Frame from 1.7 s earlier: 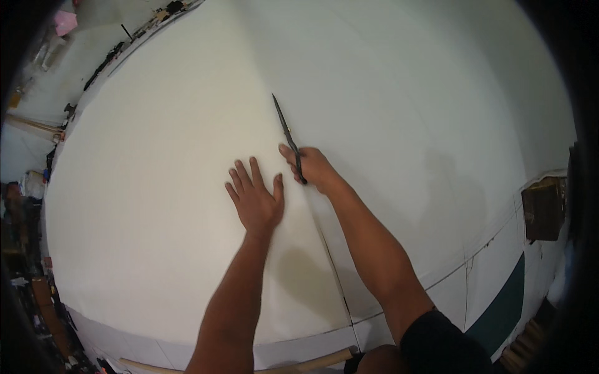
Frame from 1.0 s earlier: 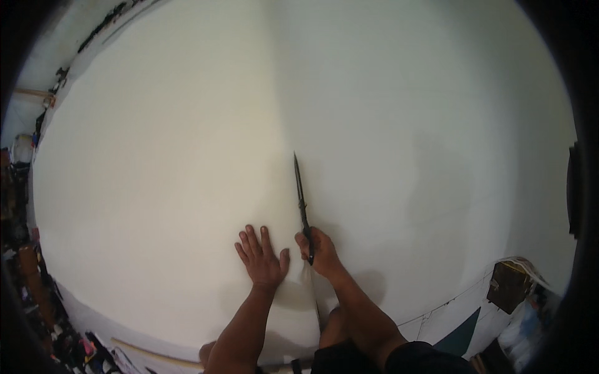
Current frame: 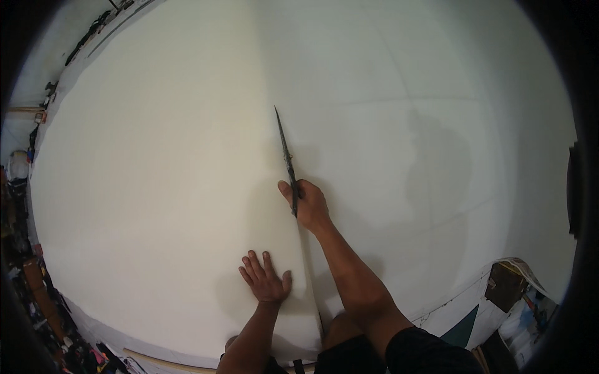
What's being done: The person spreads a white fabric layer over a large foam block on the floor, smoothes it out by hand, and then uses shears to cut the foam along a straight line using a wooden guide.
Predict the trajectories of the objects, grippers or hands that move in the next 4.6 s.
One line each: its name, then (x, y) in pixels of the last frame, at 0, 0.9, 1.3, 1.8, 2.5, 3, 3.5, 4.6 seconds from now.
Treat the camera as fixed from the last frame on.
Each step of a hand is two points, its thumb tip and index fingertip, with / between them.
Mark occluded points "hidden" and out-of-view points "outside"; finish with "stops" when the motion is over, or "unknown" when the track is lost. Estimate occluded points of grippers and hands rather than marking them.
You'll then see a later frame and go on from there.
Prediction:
large black shears: (289, 164) (275, 104) (272, 104) (272, 96) (265, 56) (257, 32) (250, 5) outside
left hand: (287, 271)/(263, 253) (282, 266)/(261, 251) (230, 87)/(210, 74) (234, 93)/(218, 78) (237, 96)/(219, 82) (237, 99)/(218, 86) (238, 102)/(219, 89) (242, 105)/(221, 96)
right hand: (280, 182)/(295, 200) (266, 115)/(278, 134) (263, 119)/(276, 138) (263, 113)/(277, 130) (257, 64)/(270, 86) (246, 36)/(260, 57) (242, 8)/(255, 27) outside

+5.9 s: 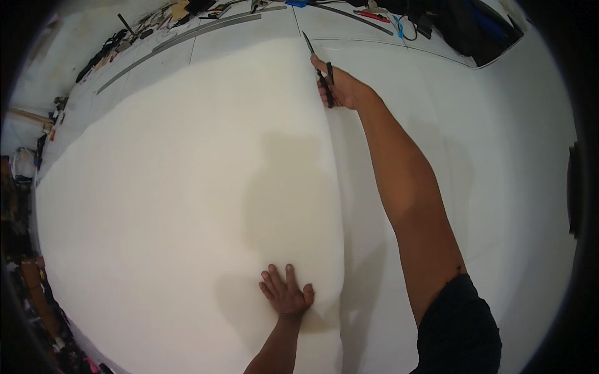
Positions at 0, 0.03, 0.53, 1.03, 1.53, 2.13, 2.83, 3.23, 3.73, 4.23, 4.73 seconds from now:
large black shears: (319, 71) (320, 73) (327, 80) (330, 74) (323, 60) (281, 67) (415, 329) (402, 324) (405, 318) (408, 373) outside
left hand: (308, 282)/(285, 264) (307, 282)/(285, 265) (304, 281)/(282, 264) (312, 298)/(289, 282) (306, 287)/(285, 272) (302, 280)/(280, 263) (300, 278)/(280, 261) (293, 263)/(275, 248) outside outside outside
right hand: (313, 54)/(324, 84) (314, 58)/(324, 87) (319, 66)/(328, 94) (319, 64)/(325, 88) (307, 93)/(325, 91) (286, 96)/(295, 88) (396, 336)/(414, 330) (389, 334)/(411, 329) (390, 333)/(409, 326) outside outside

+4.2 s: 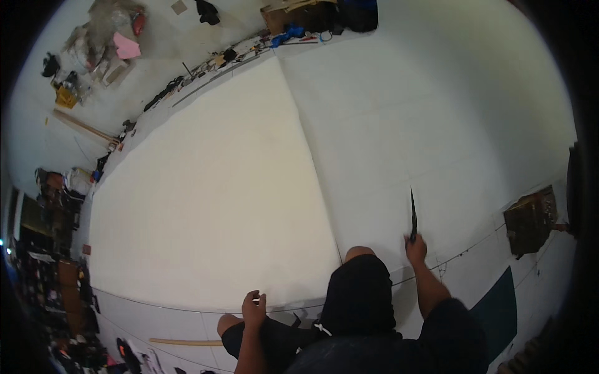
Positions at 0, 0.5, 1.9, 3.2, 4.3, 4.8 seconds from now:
large black shears: (414, 223) (429, 305) hidden hidden hidden hidden
long wooden guide stick: (192, 342) (192, 342) (218, 345) (206, 344) stops
left hand: (266, 295)/(260, 292) (274, 303)/(270, 298) (246, 337)/(233, 340) (239, 295)/(235, 302) (241, 297)/(241, 300) (240, 298)/(228, 299)
right hand: (407, 236)/(414, 237) (412, 314)/(419, 313) (329, 302)/(320, 287) (341, 290)/(339, 279) (346, 287)/(346, 286) (345, 301)/(341, 280)

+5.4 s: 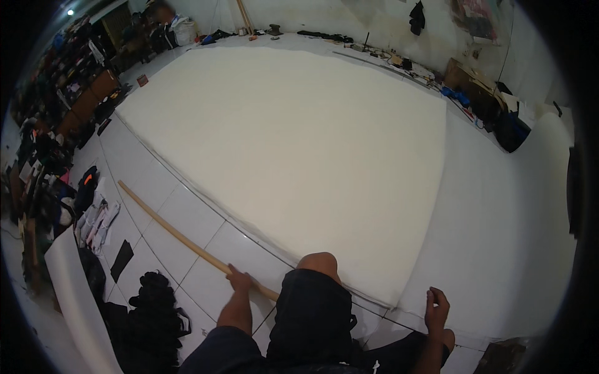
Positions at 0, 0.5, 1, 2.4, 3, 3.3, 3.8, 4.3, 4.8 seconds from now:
long wooden guide stick: (199, 251) (189, 269) (188, 261) stops
thin white sheet attached to a roll: (482, 224) (482, 224) (482, 224) (482, 224) (482, 224) (482, 224) (482, 224) (508, 255) (534, 205)
left hand: (246, 274)/(228, 264) (224, 292)/(213, 290) (278, 239)/(263, 225) (266, 228)/(265, 230) (245, 261)/(242, 263) (257, 271)/(256, 271) (292, 269)/(281, 248) (304, 323)/(292, 295) outside/(292, 337)
right hand: (432, 294)/(433, 290) (465, 323)/(465, 322) (461, 321)/(459, 324) (463, 327)/(461, 330) (460, 327)/(458, 330) (459, 324)/(458, 324) (426, 303)/(433, 300) (407, 301)/(411, 294) (512, 300)/(510, 298)

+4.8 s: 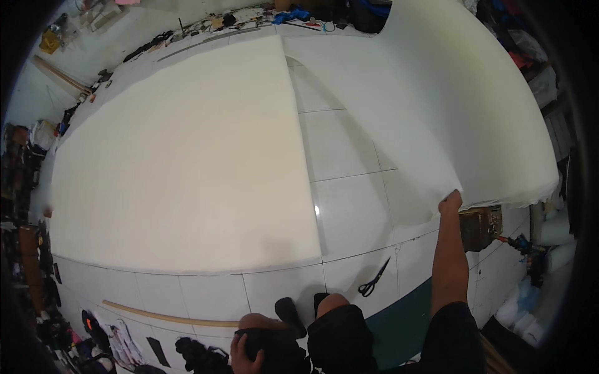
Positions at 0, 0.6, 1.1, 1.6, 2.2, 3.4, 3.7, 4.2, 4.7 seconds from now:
thin white sheet attached to a roll: (416, 117) (451, 77) (480, 46) (428, 46) (412, 23) (169, 29) (109, 74) (58, 127) (43, 205)
left hand: (262, 351)/(243, 334) (263, 343)/(245, 329) (466, 118)/(437, 109) (471, 192)/(460, 145) (132, 370)/(133, 366) (97, 359)/(102, 361) (59, 324)/(61, 324) (77, 324)/(80, 325) (46, 297)/(47, 298)
right hand: (453, 190)/(449, 189) (543, 167)/(535, 165) (490, 195)/(470, 186) (402, 95)/(403, 80) outside (72, 102)/(81, 96) (54, 134)/(60, 128) (43, 160)/(45, 161) (35, 189)/(37, 186)

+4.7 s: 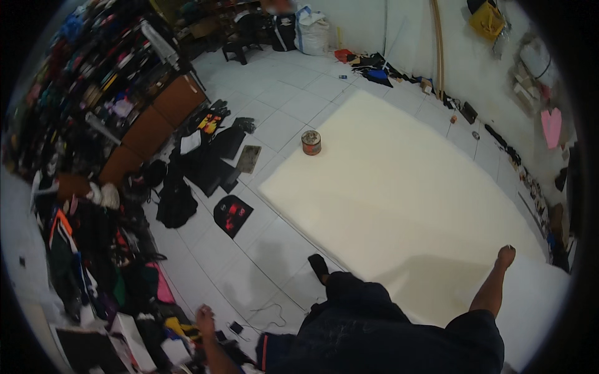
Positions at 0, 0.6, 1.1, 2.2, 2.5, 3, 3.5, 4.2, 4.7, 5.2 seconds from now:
thin white sheet attached to a roll: (524, 313) (478, 252) (462, 228) (396, 145) (372, 150) (336, 146) (327, 147) (349, 156) (331, 146) (341, 142)
left hand: (207, 312)/(208, 312) (191, 229)/(193, 233) (183, 100)/(184, 102) (283, 69)/(286, 72) (272, 77)/(275, 80) (260, 73)/(260, 73) (287, 131)/(286, 137) (343, 126)/(347, 125) (330, 120)/(335, 120) (344, 99)/(348, 103)
right hand: (506, 245)/(507, 245) (442, 175)/(447, 178) (387, 135)/(393, 138) (286, 104)/(289, 106) (261, 112)/(265, 118) (235, 87)/(233, 91) (287, 151)/(295, 153) (275, 150)/(277, 147) (279, 163)/(280, 162) (277, 169)/(278, 172)

